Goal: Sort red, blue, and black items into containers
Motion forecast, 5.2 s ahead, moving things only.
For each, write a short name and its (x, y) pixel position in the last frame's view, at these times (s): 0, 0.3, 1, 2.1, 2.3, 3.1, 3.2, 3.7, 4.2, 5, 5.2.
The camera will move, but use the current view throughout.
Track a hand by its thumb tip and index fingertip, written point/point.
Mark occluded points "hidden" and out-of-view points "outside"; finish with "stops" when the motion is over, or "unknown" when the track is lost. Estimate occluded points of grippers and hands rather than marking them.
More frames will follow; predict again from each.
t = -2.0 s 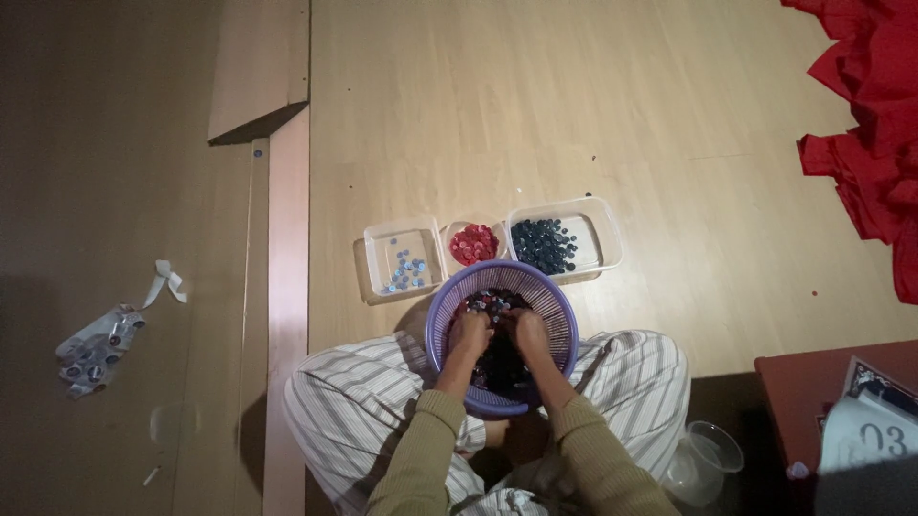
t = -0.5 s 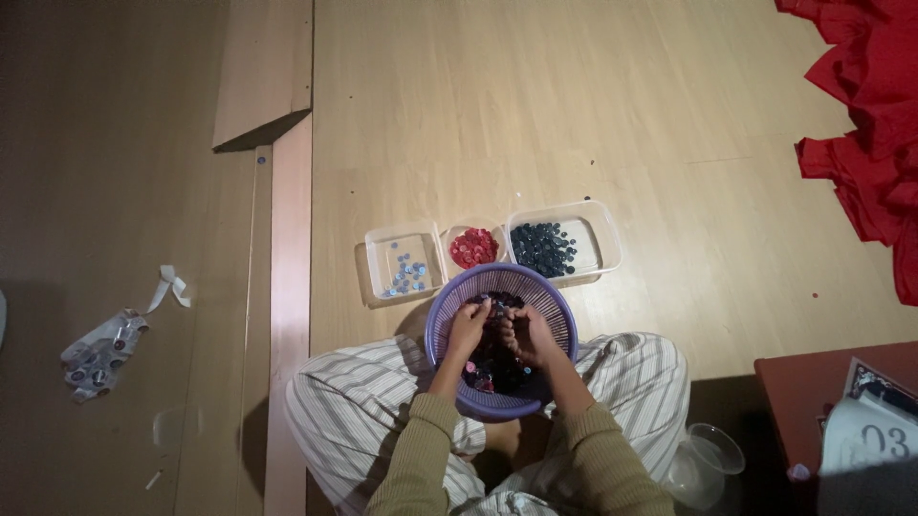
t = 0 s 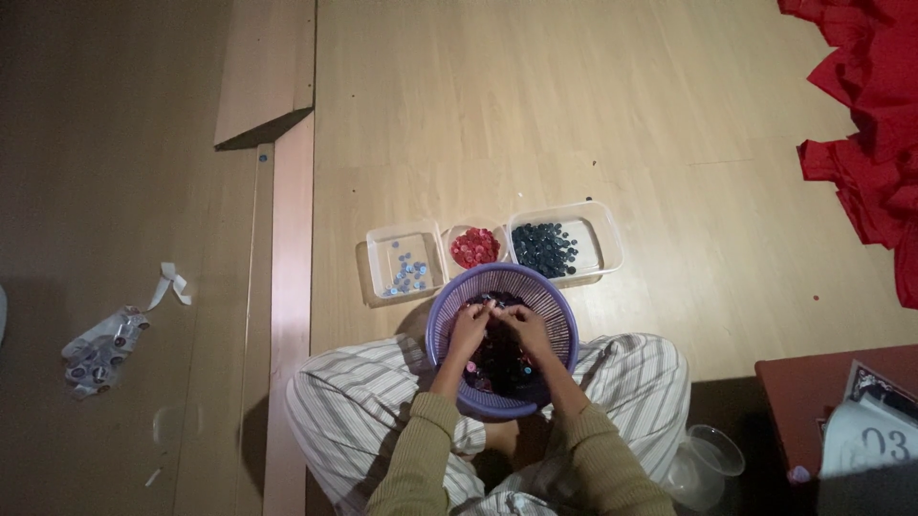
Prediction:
left hand: (491, 304)/(494, 316) (490, 303)/(488, 315) (489, 332)/(487, 340) (483, 305)/(488, 306) (488, 306)/(491, 307) (511, 331)/(505, 327) (510, 332)/(499, 328) (517, 327)/(527, 306) (515, 314)/(520, 294) (514, 307)/(516, 291) (515, 302)/(510, 291)
right hand: (501, 312)/(501, 319) (507, 309)/(504, 313) (533, 294)/(524, 320) (499, 316)/(495, 317) (503, 315)/(499, 318) (511, 308)/(500, 318) (505, 312)/(496, 320) (506, 309)/(492, 321) (510, 304)/(495, 315) (513, 298)/(496, 307) (523, 297)/(517, 308)

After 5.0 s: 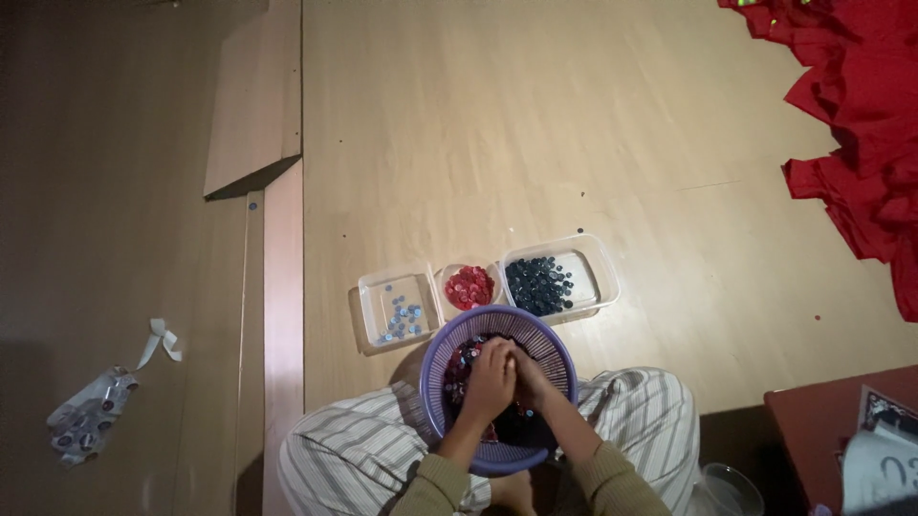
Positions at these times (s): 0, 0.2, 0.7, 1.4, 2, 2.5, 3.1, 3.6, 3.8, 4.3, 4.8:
handful of dark buttons: hidden (524, 377) (548, 290) (552, 291) hidden hidden hidden hidden hidden hidden hidden
handful of mixed red and dark buttons: hidden hidden hidden hidden hidden hidden (498, 378) (493, 363) (492, 362) stops
left hand: (510, 362)/(510, 345) (510, 358)/(504, 346) (513, 364)/(513, 353) (512, 364)/(513, 350) (507, 373)/(501, 352) (490, 379)/(483, 351) (499, 371)/(485, 366) (479, 348)/(479, 347) (466, 345)/(477, 345) (464, 346)/(476, 345) (473, 345)/(477, 344)
right hand: (508, 347)/(492, 357) (519, 345)/(514, 358) (575, 261)/(547, 271) (559, 272)/(558, 276) (551, 268)/(559, 256) (498, 370)/(503, 344) (496, 384)/(505, 374) (506, 355)/(495, 359) (517, 350)/(501, 354) (508, 368)/(501, 351) (511, 350)/(505, 351)

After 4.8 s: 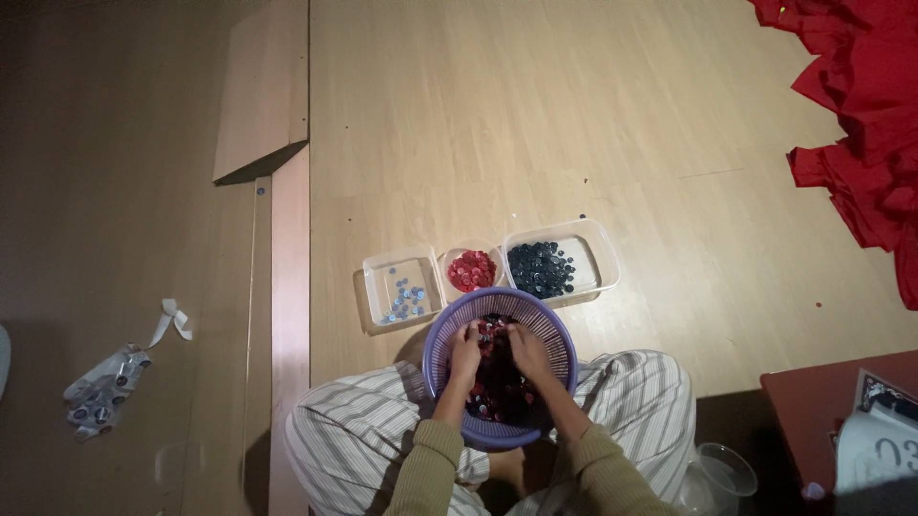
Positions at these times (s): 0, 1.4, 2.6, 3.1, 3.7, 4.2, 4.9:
left hand: (474, 321)/(479, 322) (493, 333)/(487, 323) (495, 340)/(486, 326) (485, 328)/(492, 324) (491, 331)/(491, 327) (493, 333)/(492, 331) (500, 343)/(494, 334)

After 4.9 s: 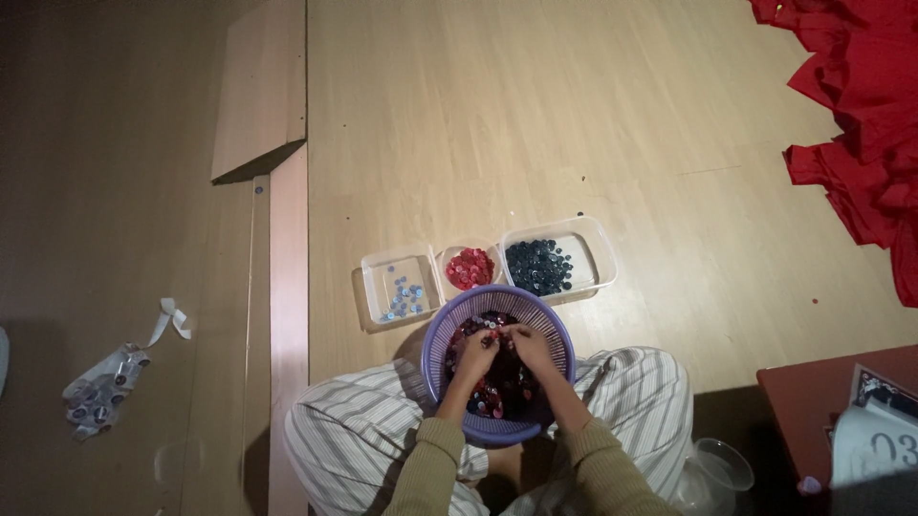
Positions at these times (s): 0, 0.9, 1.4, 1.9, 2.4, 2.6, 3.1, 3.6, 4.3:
left hand: (499, 341)/(494, 332) (483, 338)/(482, 333) (483, 340)/(483, 325) (496, 332)/(491, 327) (496, 335)/(492, 329) (496, 333)/(492, 329) (502, 329)/(496, 328) (482, 317)/(482, 319) (498, 342)/(492, 342)
right hand: (507, 327)/(497, 327) (507, 327)/(500, 324) (514, 320)/(508, 333) (506, 326)/(507, 329) (503, 327)/(502, 336) (504, 325)/(500, 334) (510, 325)/(498, 329) (516, 320)/(517, 334) (503, 330)/(500, 338)

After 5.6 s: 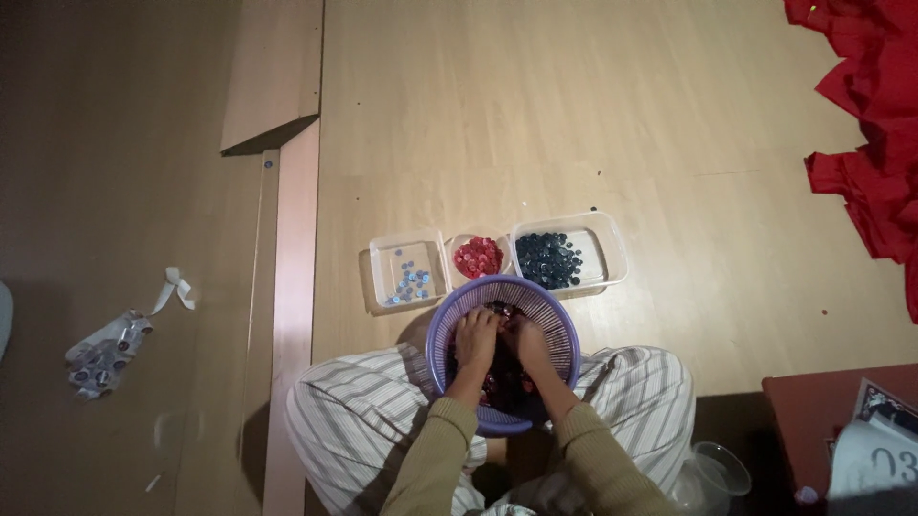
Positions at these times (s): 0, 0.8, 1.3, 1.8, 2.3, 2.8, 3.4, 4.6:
right hand: (502, 329)/(509, 325) (514, 312)/(516, 316) (505, 323)/(512, 324) (516, 310)/(516, 316) (522, 310)/(513, 315) (517, 312)/(508, 313) (506, 320)/(509, 316) (503, 320)/(502, 315)

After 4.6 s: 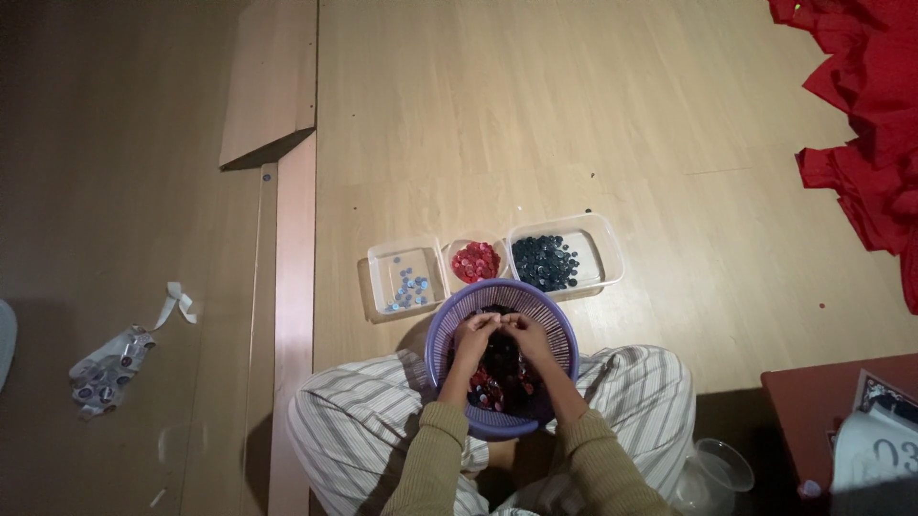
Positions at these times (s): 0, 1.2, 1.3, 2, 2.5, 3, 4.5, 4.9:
left hand: (497, 318)/(498, 316) (484, 334)/(481, 333) (482, 334)/(482, 333) (491, 315)/(490, 318) (487, 319)/(478, 324) (494, 347)/(477, 352) (488, 325)/(484, 328) (480, 318)/(477, 329)
right hand: (501, 324)/(500, 319) (514, 315)/(506, 316) (516, 314)/(507, 315) (512, 311)/(505, 322) (508, 323)/(514, 322) (497, 347)/(505, 350) (507, 317)/(500, 320) (514, 317)/(509, 319)

